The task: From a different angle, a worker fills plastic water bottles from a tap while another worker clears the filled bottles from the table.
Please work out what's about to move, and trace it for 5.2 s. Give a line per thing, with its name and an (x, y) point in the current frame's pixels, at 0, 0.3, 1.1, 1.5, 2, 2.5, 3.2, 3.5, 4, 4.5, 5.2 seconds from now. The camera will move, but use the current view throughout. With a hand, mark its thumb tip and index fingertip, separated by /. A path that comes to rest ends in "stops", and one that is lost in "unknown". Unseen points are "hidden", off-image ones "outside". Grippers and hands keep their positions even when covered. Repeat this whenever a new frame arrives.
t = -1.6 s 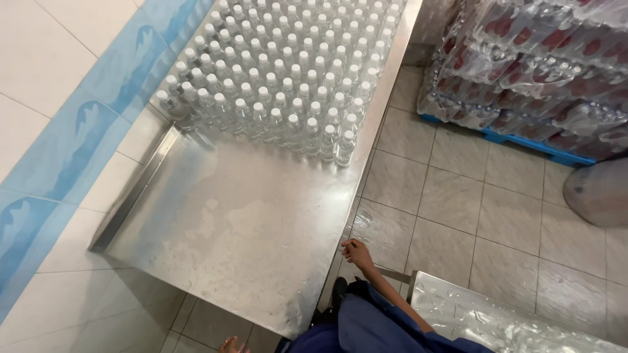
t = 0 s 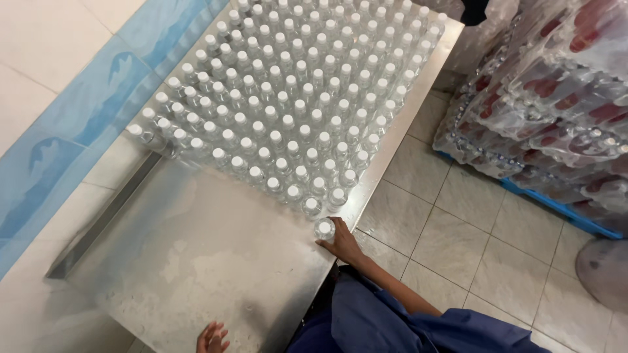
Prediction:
clear water bottle with white cap: (325, 230) (309, 240) (241, 288) (300, 251) (327, 241) (279, 243) (240, 278) (246, 276) (251, 286) (253, 271) (297, 272)
right hand: (313, 244)/(325, 218) (303, 267)/(307, 236) (268, 322)/(254, 292) (316, 248)/(301, 241) (337, 221)/(315, 227) (274, 217)/(268, 215) (292, 248)/(263, 231) (297, 248)/(273, 239) (311, 249)/(299, 241) (283, 264)/(259, 259) (314, 265)/(292, 261)

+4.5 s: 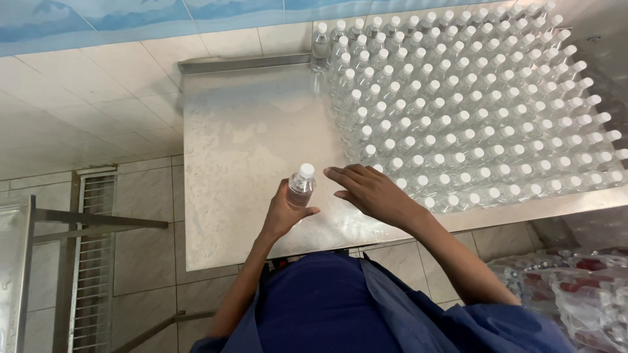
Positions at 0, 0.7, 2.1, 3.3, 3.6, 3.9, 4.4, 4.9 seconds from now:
clear water bottle with white cap: (300, 188) (325, 221) (348, 263) (239, 71) (249, 48) stops
clear water bottle with white cap: (321, 43) (321, 43) (321, 43) (321, 43) (321, 43) (321, 43) (311, 47) (253, 75)
left hand: (323, 216)/(300, 189) (329, 246)/(324, 218) (363, 287)/(366, 271) (256, 81)/(236, 65) (266, 57)/(240, 37) (290, 68)/(255, 57) (326, 51)/(311, 34) (270, 79)/(238, 52)
right hand: (337, 200)/(326, 180) (344, 228)/(332, 210) (377, 245)/(361, 240) (320, 189)/(318, 190) (325, 187)/(324, 186) (325, 183)/(328, 180) (345, 208)/(344, 203) (329, 202)/(325, 200)

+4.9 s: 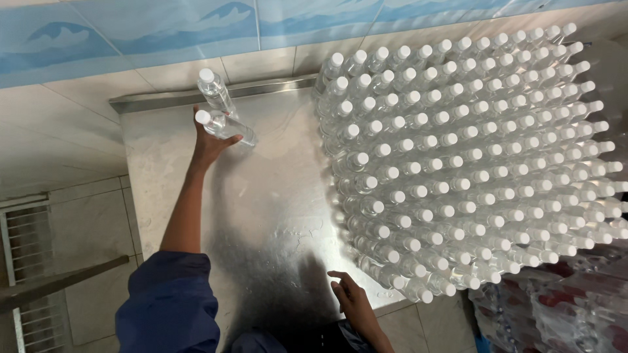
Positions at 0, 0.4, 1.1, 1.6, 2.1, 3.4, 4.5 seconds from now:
clear water bottle with white cap: (216, 94) (219, 85) (250, 82) (252, 90) stops
clear water bottle with white cap: (225, 127) (238, 114) (263, 111) (258, 131) (270, 227) (289, 308) (269, 346)
left hand: (249, 136)/(201, 101) (260, 124)/(230, 87) (283, 121)/(262, 89) (281, 142)/(261, 113) (279, 230)/(277, 227) outside/(295, 310) outside
right hand: (335, 290)/(328, 281) (333, 278)/(328, 271) (337, 280)/(331, 273) (338, 285)/(331, 278) (324, 306)/(316, 296) (304, 333)/(296, 306) (301, 330)/(292, 319)

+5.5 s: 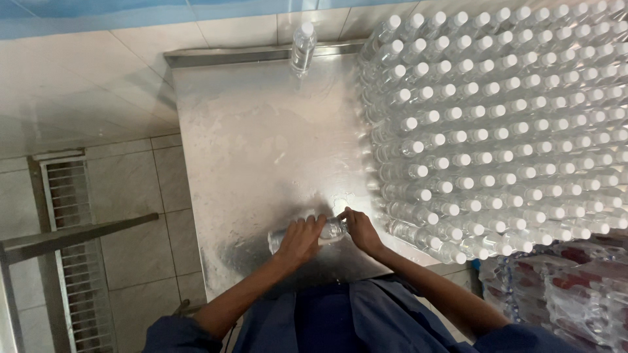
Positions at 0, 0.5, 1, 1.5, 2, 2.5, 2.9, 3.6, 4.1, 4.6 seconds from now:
clear water bottle with white cap: (307, 235) (272, 75) (279, 51) stops
clear water bottle with white cap: (413, 234) (413, 234) (413, 234) (413, 234) (391, 262) (320, 221) (320, 218) (330, 210) (341, 270) (340, 274)
left hand: (323, 256)/(325, 226) (301, 84)/(274, 55) (311, 62)/(278, 22) (368, 233)/(362, 192) (388, 291)/(391, 258) (340, 231)/(328, 221) (339, 231)/(329, 219) (351, 247)/(334, 209) (342, 298)/(344, 257) (336, 298)/(338, 264)
right hand: (347, 213)/(336, 225) (361, 234)/(354, 230) (378, 231)/(374, 220) (415, 257)/(428, 245) (411, 276)/(417, 259) (394, 267)/(391, 254) (391, 280)/(388, 272) (376, 280)/(373, 270) (363, 287)/(359, 273) (356, 286)/(353, 263)

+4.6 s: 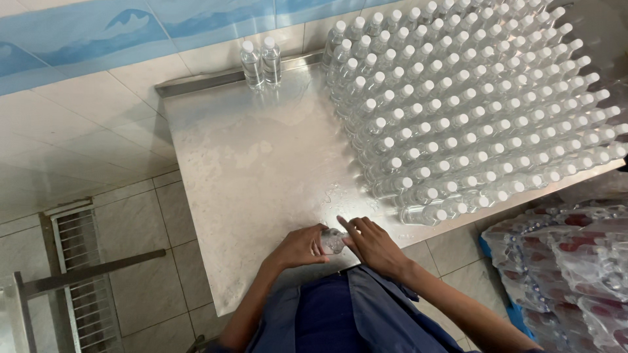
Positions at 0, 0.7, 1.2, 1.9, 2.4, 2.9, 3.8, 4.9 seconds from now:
clear water bottle with white cap: (330, 242) (313, 269) (310, 249) (316, 206) (257, 89) (267, 81) (276, 84) (276, 84)
left hand: (330, 267)/(329, 238) (320, 293)/(331, 280) (322, 272)/(330, 251) (319, 216)/(317, 196) (282, 91)/(251, 79) (284, 89)/(259, 78) (341, 172)/(326, 152) (373, 213)/(372, 202)
right hand: (344, 246)/(339, 228) (346, 263)/(337, 251) (344, 238)/(336, 229) (358, 201)/(350, 214) (362, 224)/(355, 231) (364, 228)/(357, 234) (358, 229)/(358, 199) (425, 205)/(415, 191)

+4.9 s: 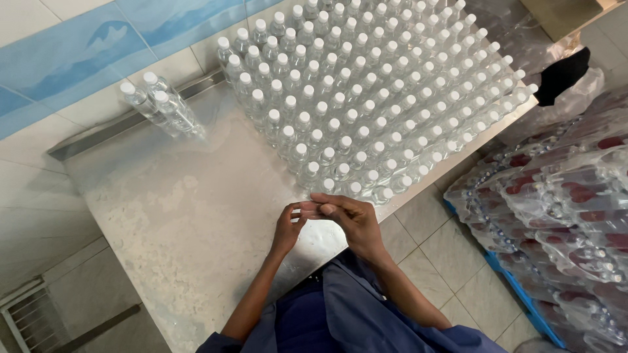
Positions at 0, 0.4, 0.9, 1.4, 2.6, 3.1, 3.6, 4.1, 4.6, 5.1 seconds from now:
clear water bottle with white cap: (325, 189) (325, 190) (326, 190) (292, 243) (232, 218) (268, 265) (266, 267) (256, 271) (274, 275) (291, 276)
left hand: (308, 219)/(306, 207) (315, 213)/(311, 200) (315, 222)/(303, 201) (308, 272)/(299, 245) (262, 237)/(240, 220) (278, 287)/(268, 256) (276, 292)/(268, 264) (270, 297)/(262, 268) (284, 295)/(272, 274) (300, 301)/(287, 280)
right hand: (323, 212)/(314, 200) (330, 205)/(322, 186) (316, 198)/(322, 189) (291, 252)/(295, 239) (282, 233)/(274, 201) (280, 265)/(270, 253) (279, 258)/(266, 248) (270, 259)/(265, 250) (283, 251)/(282, 252) (295, 252)/(298, 262)

